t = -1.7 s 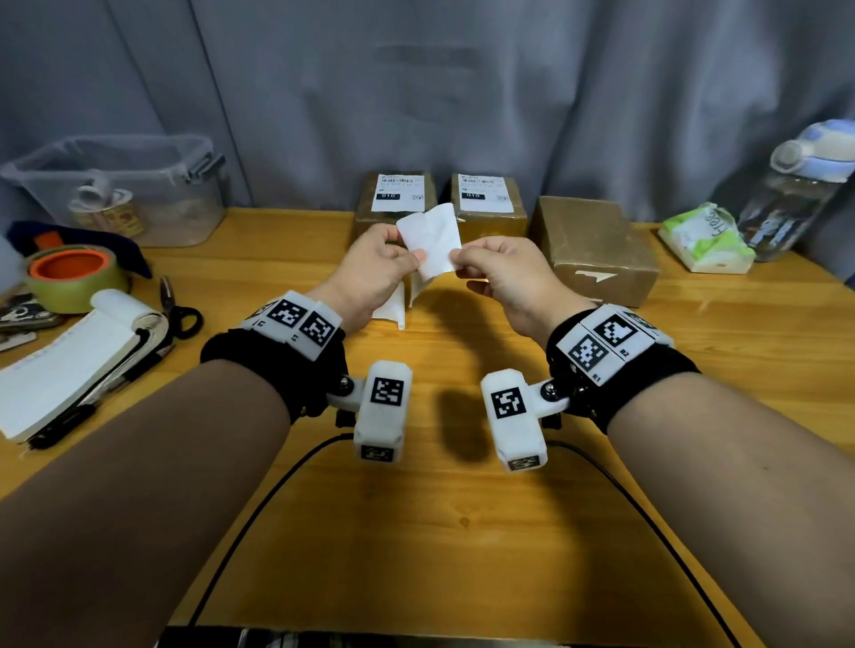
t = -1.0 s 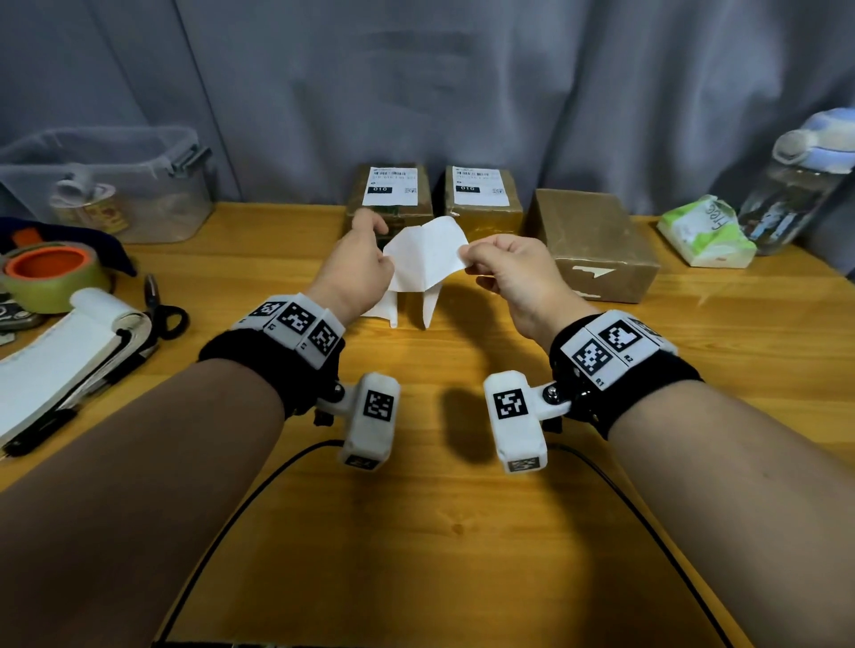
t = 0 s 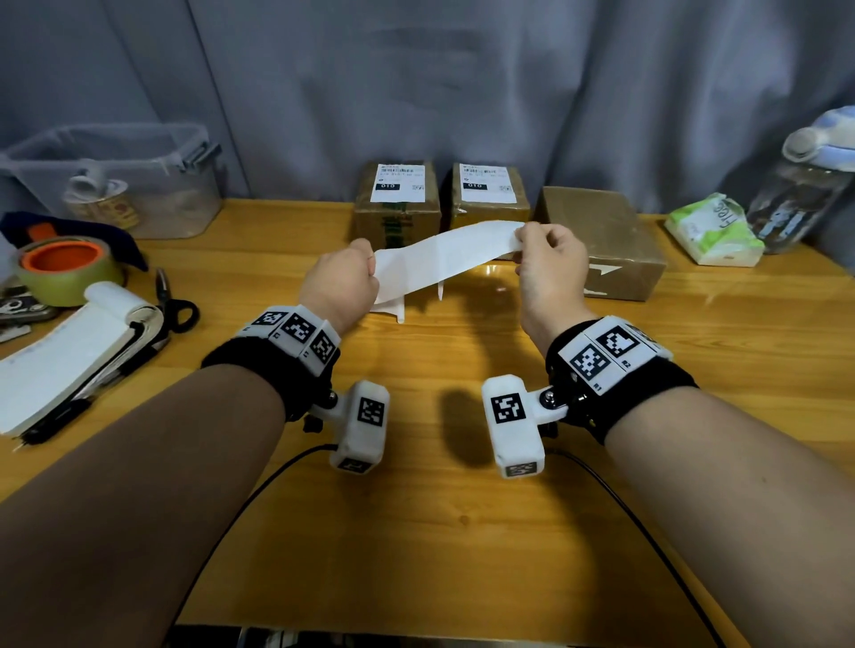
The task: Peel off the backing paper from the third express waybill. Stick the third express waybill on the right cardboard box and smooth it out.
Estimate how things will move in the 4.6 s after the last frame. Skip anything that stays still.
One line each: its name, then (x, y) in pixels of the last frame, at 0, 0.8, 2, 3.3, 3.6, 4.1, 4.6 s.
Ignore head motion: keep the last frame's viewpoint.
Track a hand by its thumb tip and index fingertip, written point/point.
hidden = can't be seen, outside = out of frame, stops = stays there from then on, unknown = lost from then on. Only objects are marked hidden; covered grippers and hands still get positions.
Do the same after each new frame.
white printed express waybill: (478, 244) (496, 237) (475, 224) (561, 230) (606, 199) (649, 215) (658, 253)
white backing paper: (405, 269) (402, 260) (366, 317) stops
large brown cardboard box with torn label marks: (603, 242) (603, 242) (603, 242) (603, 242) (603, 242) (602, 237) (612, 285)
left hand: (360, 274)/(367, 273) (351, 263)/(357, 264) (413, 239)/(398, 232) (524, 215)/(532, 221) (562, 200)/(571, 202) (584, 233)/(561, 216) (588, 289)/(569, 247)
right hand: (521, 231)/(514, 239) (563, 219)/(556, 224) (491, 217)/(474, 220) (590, 204)/(584, 227) (641, 199)/(623, 203) (660, 232)/(658, 207) (670, 288)/(666, 245)

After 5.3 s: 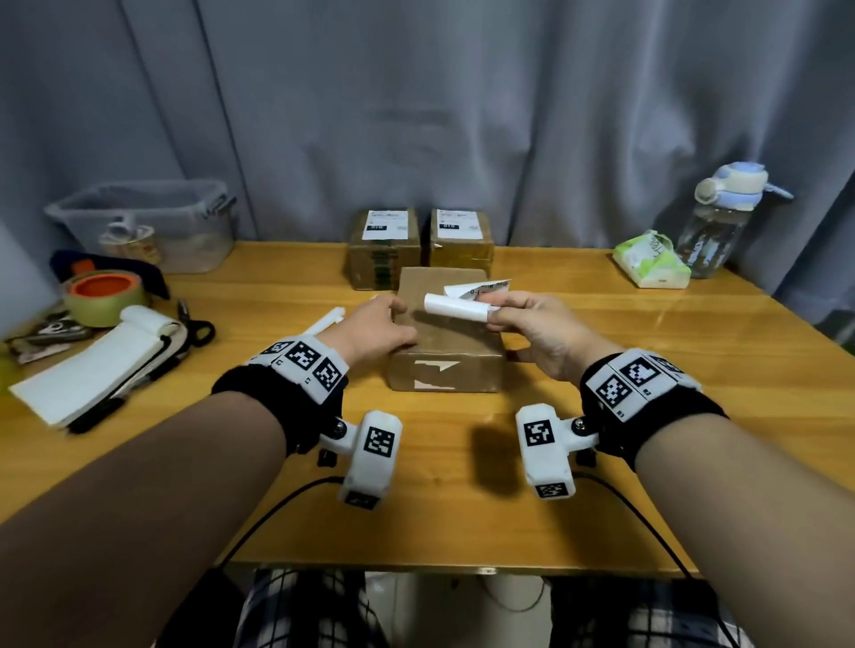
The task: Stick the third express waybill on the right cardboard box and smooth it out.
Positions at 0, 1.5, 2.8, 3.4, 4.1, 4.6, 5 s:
white printed express waybill: (464, 299) (442, 286) (437, 297) (442, 304) stops
left hand: (420, 334)/(407, 306) (421, 306)/(423, 283) (428, 303)/(435, 296) (448, 324)/(446, 296) (449, 325)/(445, 298) (449, 318)/(443, 305) (430, 318)/(433, 307)
right hand: (481, 319)/(472, 305) (455, 286)/(459, 298) (458, 281)/(458, 286) (446, 301)/(446, 304) (450, 336)/(447, 302) (442, 314)/(446, 309) (453, 333)/(453, 316)

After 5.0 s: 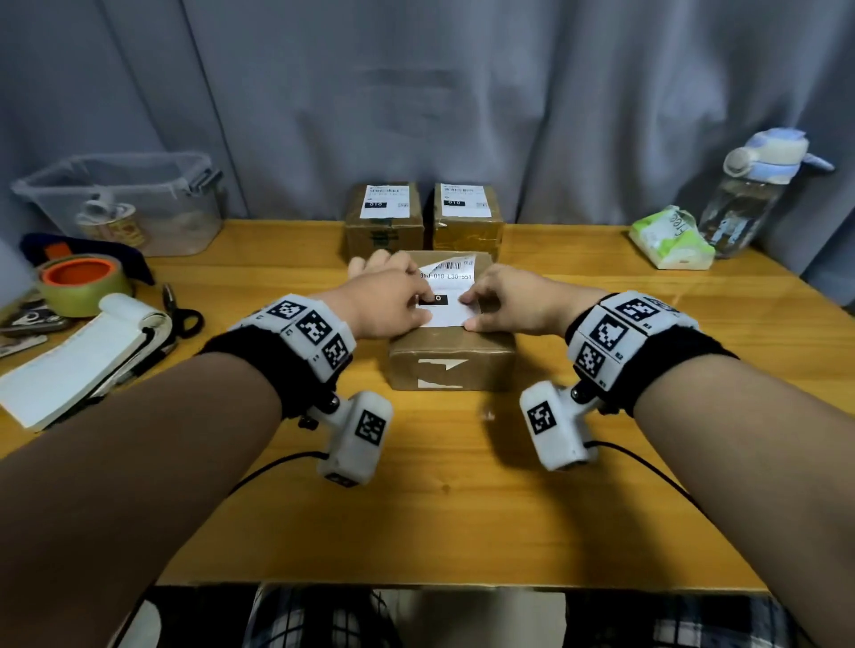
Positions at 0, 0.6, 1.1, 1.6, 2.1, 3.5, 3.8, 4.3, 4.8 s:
left hand: (436, 308)/(438, 295) (443, 312)/(447, 289) (445, 300)/(442, 275) (445, 299)/(438, 263) (445, 298)/(419, 252) (440, 276)/(429, 254) (474, 282)/(454, 252) (492, 323)/(479, 282) (472, 279)/(470, 288)
right hand: (461, 323)/(460, 303) (456, 312)/(445, 292) (458, 291)/(451, 296) (451, 291)/(440, 266) (439, 278)/(453, 254) (460, 266)/(465, 260) (478, 249)/(474, 255) stops

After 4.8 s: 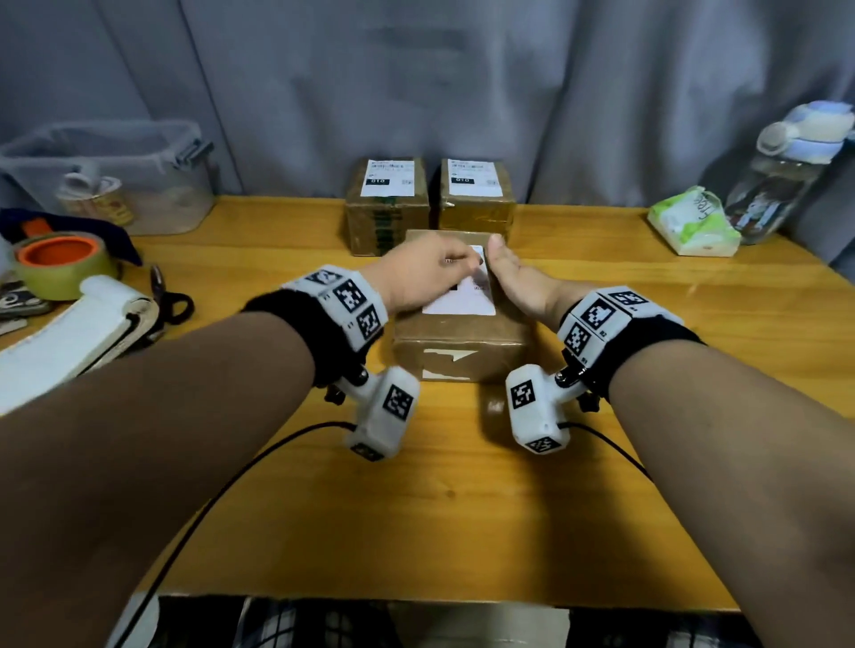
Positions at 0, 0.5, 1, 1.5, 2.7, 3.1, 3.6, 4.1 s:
white printed express waybill: (460, 286) (456, 280) (448, 280) (440, 282) (446, 270) (451, 269) (484, 284) (573, 248)
large brown cardboard box with torn label marks: (460, 310) (460, 310) (460, 310) (460, 310) (460, 310) (460, 310) (485, 311) (568, 272)
left hand: (483, 266)/(480, 275) (465, 281)/(438, 242) (435, 296)/(425, 239) (407, 255)/(407, 239) (438, 315)/(423, 255) (419, 335)/(409, 255) (423, 330)/(403, 251) (470, 282)/(449, 220)
right hand: (486, 231)/(489, 238) (465, 260)/(483, 251) (441, 261)/(453, 240) (422, 264)/(432, 240) (428, 276)/(439, 248) (421, 313)/(405, 280) (454, 371)/(459, 290) (554, 317)/(554, 263)

